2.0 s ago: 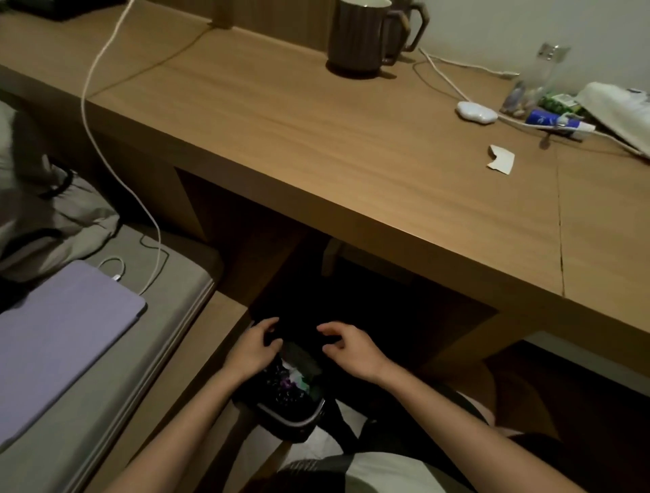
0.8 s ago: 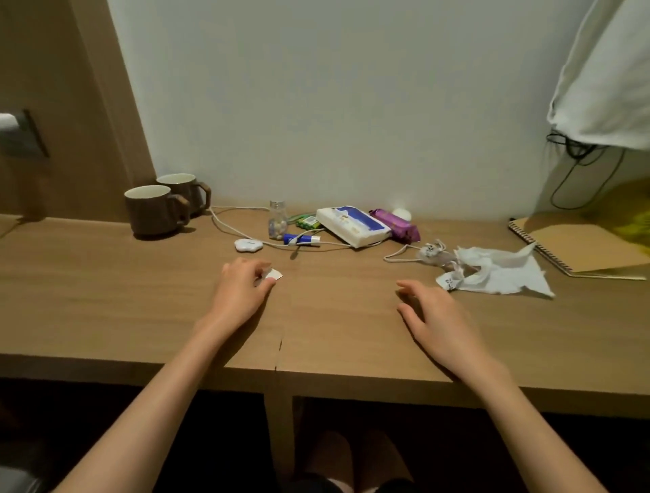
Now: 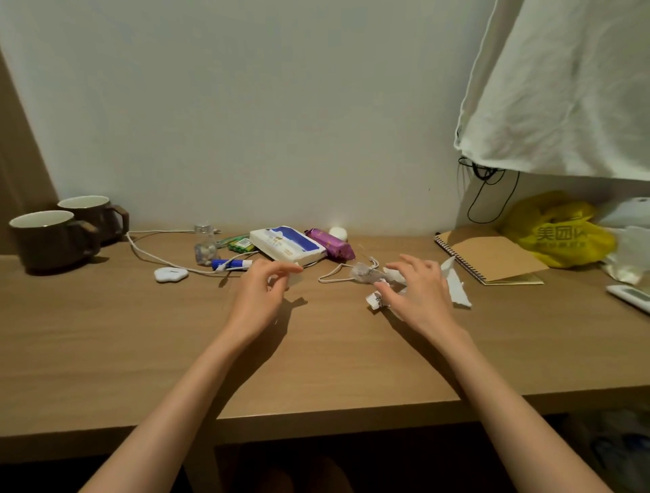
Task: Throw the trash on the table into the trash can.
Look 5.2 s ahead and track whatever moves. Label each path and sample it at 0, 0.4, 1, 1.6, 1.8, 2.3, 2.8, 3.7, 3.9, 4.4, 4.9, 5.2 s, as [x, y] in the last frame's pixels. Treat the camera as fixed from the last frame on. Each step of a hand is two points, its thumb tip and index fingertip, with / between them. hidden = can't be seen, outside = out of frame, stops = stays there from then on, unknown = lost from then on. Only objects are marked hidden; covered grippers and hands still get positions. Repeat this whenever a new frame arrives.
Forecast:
small white paper scrap: [256, 291] [287, 284] [283, 294] hidden hidden hidden hidden hidden hidden hidden hidden hidden
crumpled printed wrapper: [374, 278] [364, 275] [318, 289] [315, 290] [317, 296] [310, 294] [201, 314] outside outside outside stops
crumpled white tissue: [454, 285] [454, 285] [454, 285] [419, 276] [423, 276] [413, 258] [341, 243] outside outside outside outside outside
left hand: [285, 272]/[305, 267] [279, 277]/[294, 268] [306, 281]/[305, 271] [291, 274]/[291, 271] [295, 279]/[294, 276] [282, 278]/[282, 274] [155, 303]/[158, 295] outside outside outside outside [65, 413]/[98, 369]
right hand: [379, 281]/[387, 265] [370, 271]/[375, 274] [312, 287]/[316, 290] [411, 281]/[414, 268] [410, 284]/[412, 273] [413, 259]/[411, 257] [344, 235]/[336, 246] outside outside outside outside [196, 366]/[175, 343]

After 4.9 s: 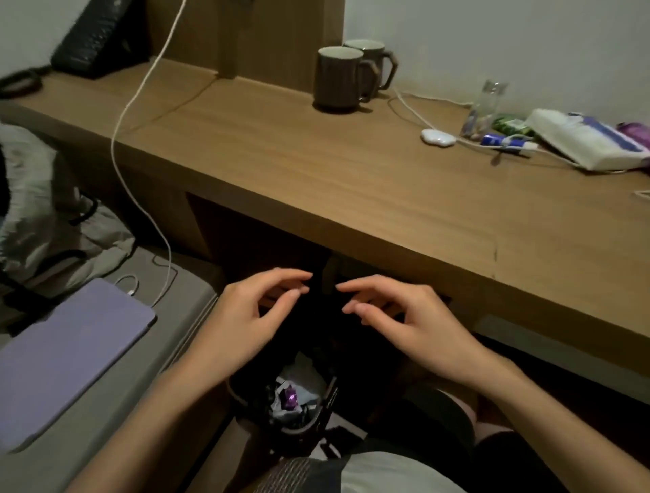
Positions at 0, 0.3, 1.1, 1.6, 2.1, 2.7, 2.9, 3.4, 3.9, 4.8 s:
thin white paper strip: outside outside outside outside outside outside outside [588, 151] [478, 230] [299, 330]
white and blue tissue pack: [587, 138] [587, 138] [587, 138] [577, 139] [594, 139] [605, 147] stops
left hand: [300, 292]/[315, 272] [468, 214]/[498, 184] [641, 175]/[642, 130] [628, 173]/[631, 132] [634, 171]/[646, 141] outside outside [543, 119]/[554, 117] [474, 224]/[472, 181] [288, 348]/[286, 351]
right hand: [357, 304]/[336, 284] [583, 225]/[567, 189] outside outside outside outside outside [628, 180]/[620, 170] [489, 230]/[482, 230] [333, 348]/[324, 337]

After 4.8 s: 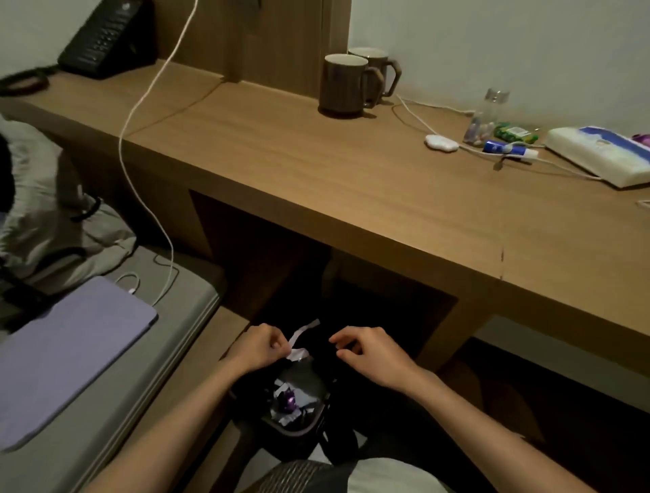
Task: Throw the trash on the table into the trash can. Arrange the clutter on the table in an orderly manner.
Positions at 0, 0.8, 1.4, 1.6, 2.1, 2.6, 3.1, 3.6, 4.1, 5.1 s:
white and blue tissue pack: [601, 153] [601, 153] [601, 153] [601, 153] [601, 153] [605, 156] [606, 156] [613, 157] [598, 151] [591, 133]
shiny purple packet: [642, 139] [642, 139] [642, 139] [642, 139] [642, 139] outside outside outside outside outside
left hand: [290, 350]/[288, 353] [310, 325]/[317, 314] [543, 182]/[568, 147] [594, 163]/[622, 126] [629, 175]/[642, 135] [648, 186]/[647, 144] [618, 182]/[626, 147] [618, 169]/[612, 131] [567, 157]/[556, 129] [574, 161]/[576, 152]
right hand: [336, 350]/[327, 338] [352, 335]/[338, 318] [623, 199]/[612, 171] outside outside outside outside outside [591, 165]/[610, 141] [602, 159]/[595, 131]

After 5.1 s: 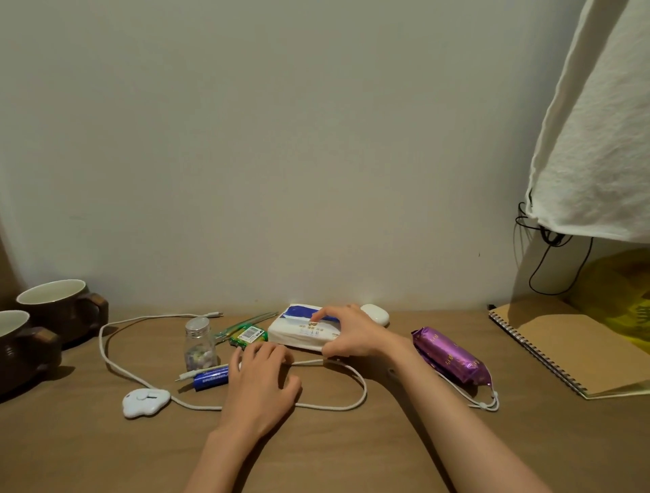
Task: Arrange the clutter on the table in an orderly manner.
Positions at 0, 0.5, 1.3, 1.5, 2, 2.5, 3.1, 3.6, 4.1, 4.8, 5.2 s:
shiny purple packet: [451, 357] [451, 357] [451, 357] [451, 357] [451, 357] [433, 343] [369, 295] [308, 302] [298, 302] [310, 304] [310, 304]
white oval earbud case: [375, 314] [375, 314] [366, 314] stops
green battery pack: [249, 336] [249, 336] [249, 336] [249, 336] [249, 336] [249, 336] [249, 336] [249, 336] [249, 336] [246, 333] [320, 296]
blue and white glue stick: [211, 378] [211, 378] [211, 378] [211, 378] [211, 378] [211, 378] [211, 378] [211, 378] [211, 378] [240, 372] [254, 369]
left hand: [297, 368]/[298, 355] [294, 362]/[300, 342] [313, 355]/[305, 328] [313, 356]/[303, 329] [311, 356]/[301, 330] [309, 359]/[302, 333] [311, 357]/[304, 332] [311, 355]/[303, 330] [271, 345]/[275, 332] [247, 355]/[244, 348] [262, 356]/[259, 344]
right hand: [323, 351]/[312, 319] [331, 339]/[314, 311] [375, 321]/[365, 308] [362, 319]/[362, 309] [378, 309]/[373, 295] [425, 353]/[441, 342] [367, 310]/[370, 286] [312, 309]/[309, 282] [293, 300]/[289, 284] [234, 338]/[249, 318] [313, 310]/[316, 282]

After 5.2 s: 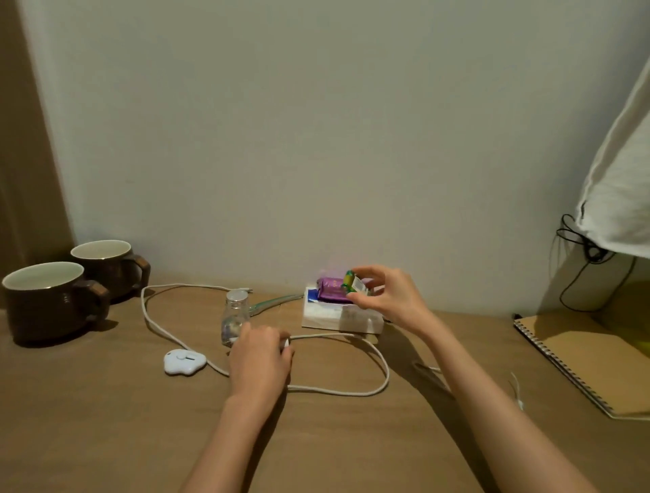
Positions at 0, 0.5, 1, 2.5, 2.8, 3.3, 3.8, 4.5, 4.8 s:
green battery pack: [354, 284] [404, 331] [391, 329] [398, 329] stops
slim green tool: [272, 303] [272, 303] [272, 303] [269, 314] [288, 326] [298, 319] stops
small glass pill bottle: [236, 316] [236, 316] [236, 316] [231, 308] [232, 308] [241, 294] [265, 282] [283, 277] [288, 280]
blue and white glue stick: [284, 346] [293, 344] [295, 341] [275, 356] stops
left hand: [294, 334]/[291, 322] [304, 339]/[302, 323] [305, 339]/[303, 322] [245, 315]/[220, 293] [246, 316]/[220, 293] [258, 303]/[232, 283] [279, 290]/[256, 273] [293, 283]/[274, 267] [298, 287]/[280, 270]
right hand: [347, 296]/[350, 270] [400, 343]/[395, 317] [394, 339]/[392, 327] [278, 302]/[271, 302] [293, 304]/[286, 312] [335, 287]/[324, 279] [385, 312]/[381, 300] [397, 311]/[391, 295] [392, 308]/[387, 296]

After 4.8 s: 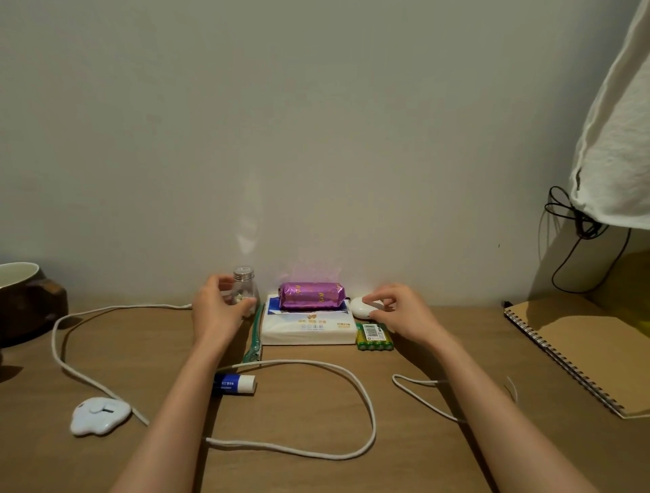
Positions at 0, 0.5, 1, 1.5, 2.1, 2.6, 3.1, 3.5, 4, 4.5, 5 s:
blue and white glue stick: [235, 383] [235, 383] [235, 383] [231, 380] [248, 323] [228, 330] [228, 334] [240, 328] [248, 327] [245, 332] [245, 332]
left hand: [256, 297]/[234, 279] [257, 297]/[228, 276] [229, 289]/[213, 269] [209, 369]/[216, 349] [196, 377]/[207, 370] [196, 355]/[205, 325] [224, 343]/[215, 319] [249, 330]/[241, 306] [251, 340]/[247, 312] [230, 332]/[233, 304] [118, 438]/[120, 379]
right hand: [368, 310]/[361, 296] [368, 347]/[359, 302] [361, 333]/[357, 299] [231, 383]/[233, 365] [250, 331]/[255, 327] [226, 333]/[235, 329] [243, 334]/[246, 317] [266, 341]/[253, 320] [269, 341]/[262, 314] [272, 338]/[264, 307] [260, 346]/[250, 321]

